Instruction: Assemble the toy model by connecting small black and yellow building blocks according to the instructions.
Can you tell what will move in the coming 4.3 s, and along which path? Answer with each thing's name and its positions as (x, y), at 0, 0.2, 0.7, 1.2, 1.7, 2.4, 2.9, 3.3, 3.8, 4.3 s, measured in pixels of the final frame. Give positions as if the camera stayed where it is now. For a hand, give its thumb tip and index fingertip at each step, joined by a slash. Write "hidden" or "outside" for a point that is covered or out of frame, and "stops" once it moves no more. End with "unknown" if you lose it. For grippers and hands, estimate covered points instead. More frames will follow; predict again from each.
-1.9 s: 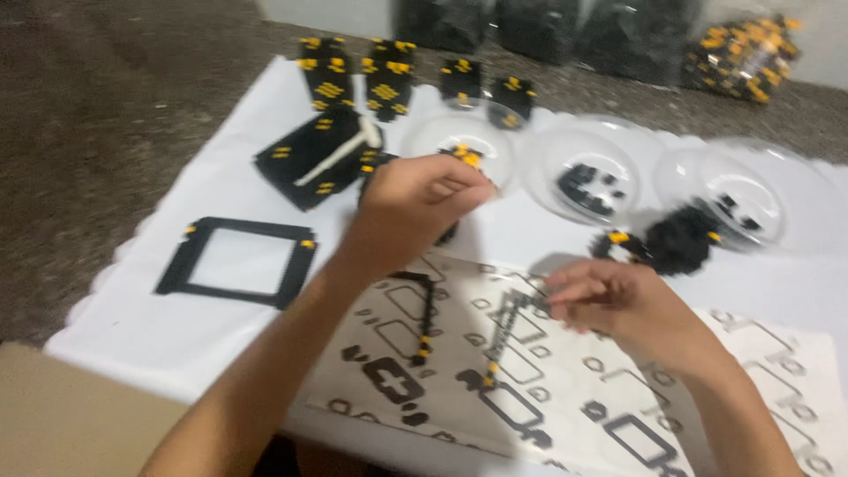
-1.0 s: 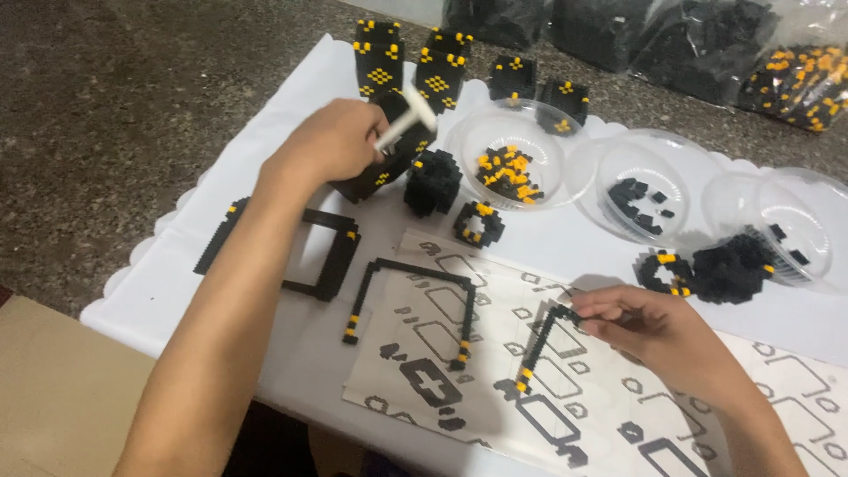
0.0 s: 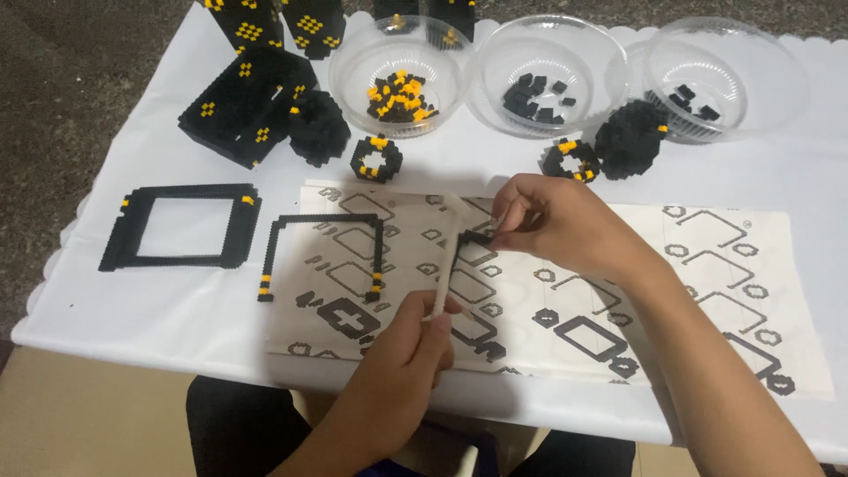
small white plastic hammer: (448, 258) (463, 273) (467, 269) (466, 257) (435, 258) (408, 285) (395, 297) (402, 334) (396, 308) hidden
L-shaped black and yellow block strip: (464, 240) (455, 258) (459, 256) (462, 250) (461, 257) (463, 258) (460, 259) (462, 259) (460, 260) (453, 266)
left hand: (442, 316)/(463, 319) (454, 323)/(461, 341) (454, 322)/(441, 333) (435, 305)/(426, 324) (409, 296)/(404, 311) (375, 325)/(385, 337) (349, 363)/(365, 355) (348, 382)/(360, 362) (361, 349)/(369, 346) (381, 309)/(369, 321)

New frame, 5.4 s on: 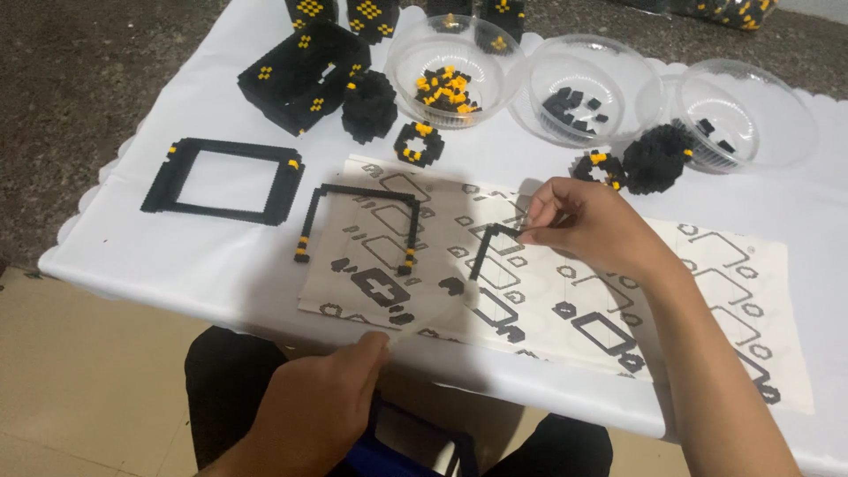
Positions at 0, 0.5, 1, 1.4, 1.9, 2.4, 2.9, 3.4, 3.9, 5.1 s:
small white plastic hammer: (431, 318) (445, 179) (496, 167) (498, 185) stops
L-shaped black and yellow block strip: (485, 245) (540, 214) (568, 184) (557, 184) (536, 179) (545, 184) stops
left hand: (382, 362)/(372, 364) (412, 211)/(401, 222) (466, 146)/(479, 150) (490, 141)/(503, 132) (528, 184)/(550, 152) (535, 194)/(564, 153) (530, 197)/(557, 157) (535, 199)/(559, 160) (538, 195)/(562, 156) (539, 191)/(562, 154)
right hand: (524, 236)/(534, 227) (590, 200)/(600, 163) (628, 173)/(648, 143) (614, 177)/(634, 146) (617, 177)/(629, 146) (606, 182)/(610, 160) (600, 184)/(604, 159) (607, 184)/(611, 162) (610, 182)/(620, 162) (599, 190)/(605, 154)

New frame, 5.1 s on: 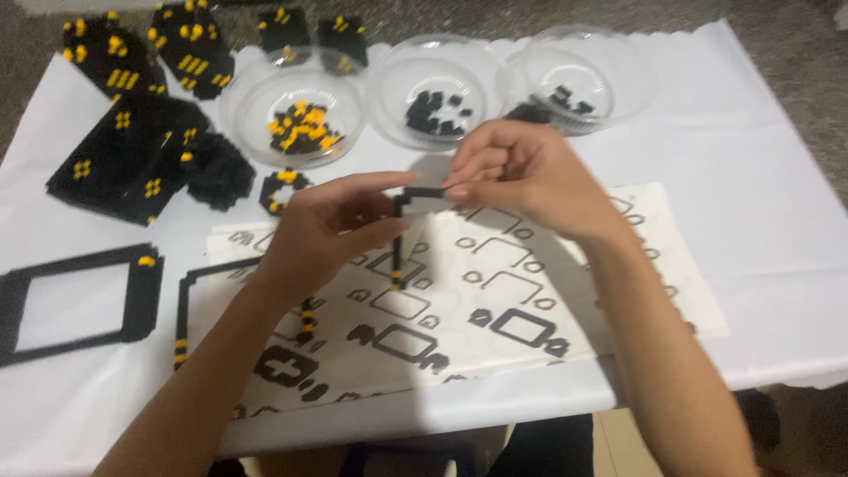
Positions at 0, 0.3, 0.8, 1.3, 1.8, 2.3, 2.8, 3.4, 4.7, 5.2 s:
L-shaped black and yellow block strip: (399, 219) (459, 130) (483, 59) (456, 56) (444, 35) (419, 237) (410, 260) (408, 273) stops
small black building block: hidden hidden hidden hidden hidden (459, 210) (458, 234) stops
left hand: (397, 226)/(406, 182) (468, 127)/(461, 96) (482, 67)/(472, 52) (457, 59)/(446, 51) (456, 27)/outside (441, 218)/(432, 201) (430, 242)/(427, 227) (441, 240)/(445, 227) stops
right hand: (454, 207)/(448, 169) (526, 110)/(522, 73) (597, 66)/(593, 55) (590, 71)/(585, 59) (507, 122)/(506, 98) (468, 235)/(460, 226) (467, 236)/(452, 222) (470, 239)/(458, 230) stops

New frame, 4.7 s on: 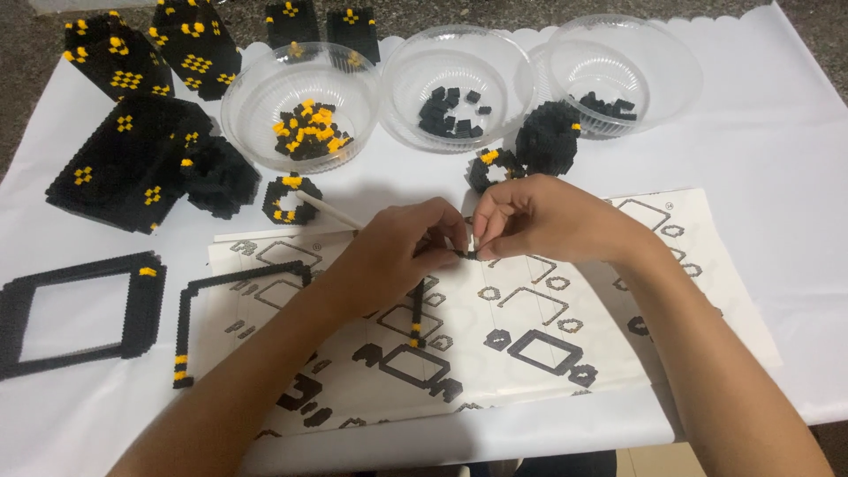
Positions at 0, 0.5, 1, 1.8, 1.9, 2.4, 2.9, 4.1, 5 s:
L-shaped black and yellow block strip: (417, 291) (420, 291) (420, 291) (420, 289) (422, 291) (422, 293) (426, 267) (398, 243) (391, 246)
small black building block: (472, 254) (473, 254) (472, 255) (471, 254) (471, 256) (471, 256) (458, 219) (448, 189) (448, 190)
left hand: (454, 258)/(461, 240) (452, 255)/(460, 239) (455, 256)/(463, 240) (455, 257)/(459, 237) (455, 258)/(460, 238) (451, 257)/(460, 240) (442, 230)/(449, 205) (425, 198)/(425, 169) (417, 201)/(419, 175)
right hand: (485, 257)/(474, 249) (484, 257)/(472, 247) (484, 256)/(472, 249) (486, 255)/(474, 249) (485, 258)/(473, 249) (479, 270)/(468, 253) (474, 228)/(461, 175) (467, 206)/(473, 141) (469, 204)/(483, 144)

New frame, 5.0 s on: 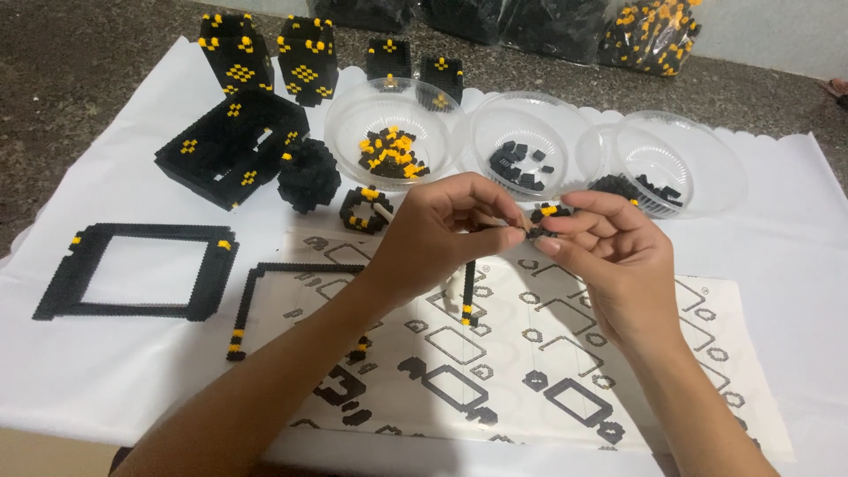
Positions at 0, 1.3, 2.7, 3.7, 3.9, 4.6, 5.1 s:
small white plastic hammer: (386, 213) (386, 213) (465, 289) (450, 308) (451, 314) (443, 280) (405, 305)
L-shaped black and yellow block strip: (470, 270) (491, 324) (459, 320) (435, 305) (435, 307) (434, 309) (434, 316)
small black building block: (535, 233) (533, 286) hidden hidden hidden hidden hidden
left hand: (515, 236)/(520, 214) (520, 294)/(524, 279) (449, 320)/(455, 289) (435, 362)/(438, 375) (437, 368)/(422, 374) (422, 350)/(413, 347) (387, 362)/(376, 352)
right hand: (545, 249)/(567, 200) (549, 299)/(535, 271) (512, 305)/(525, 296) (491, 306)/(515, 305) (501, 303)/(520, 305) (500, 304)/(520, 309) (497, 304)/(517, 312)

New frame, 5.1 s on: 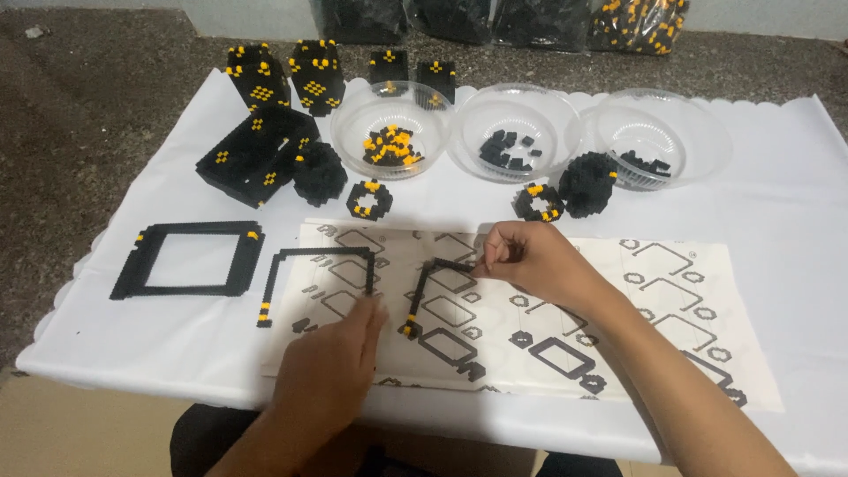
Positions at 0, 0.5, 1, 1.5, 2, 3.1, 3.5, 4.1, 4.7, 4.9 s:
small white plastic hammer: (400, 274) (390, 309) (368, 335) (358, 289) hidden hidden hidden hidden hidden hidden
L-shaped black and yellow block strip: (423, 281) (422, 280) (422, 279) (442, 274) (461, 244) (474, 206) (476, 207) (471, 209) stops
left hand: (382, 318)/(376, 314) (361, 352)/(346, 362) (331, 388)/(331, 385) (322, 330)/(321, 327) (423, 217)/(429, 212) (496, 210)/(488, 171) (496, 210)/(487, 172) (493, 207)/(493, 189) (496, 209)/(495, 195) (495, 210)/(496, 196)
right hand: (479, 269)/(494, 273) (480, 269)/(495, 272) (480, 269)/(495, 272) (502, 261)/(514, 258) (524, 232)/(536, 216) (550, 195)/(562, 192) (554, 193)/(567, 193) (545, 200)/(557, 192) (537, 208)/(546, 195) (537, 209)/(547, 195)

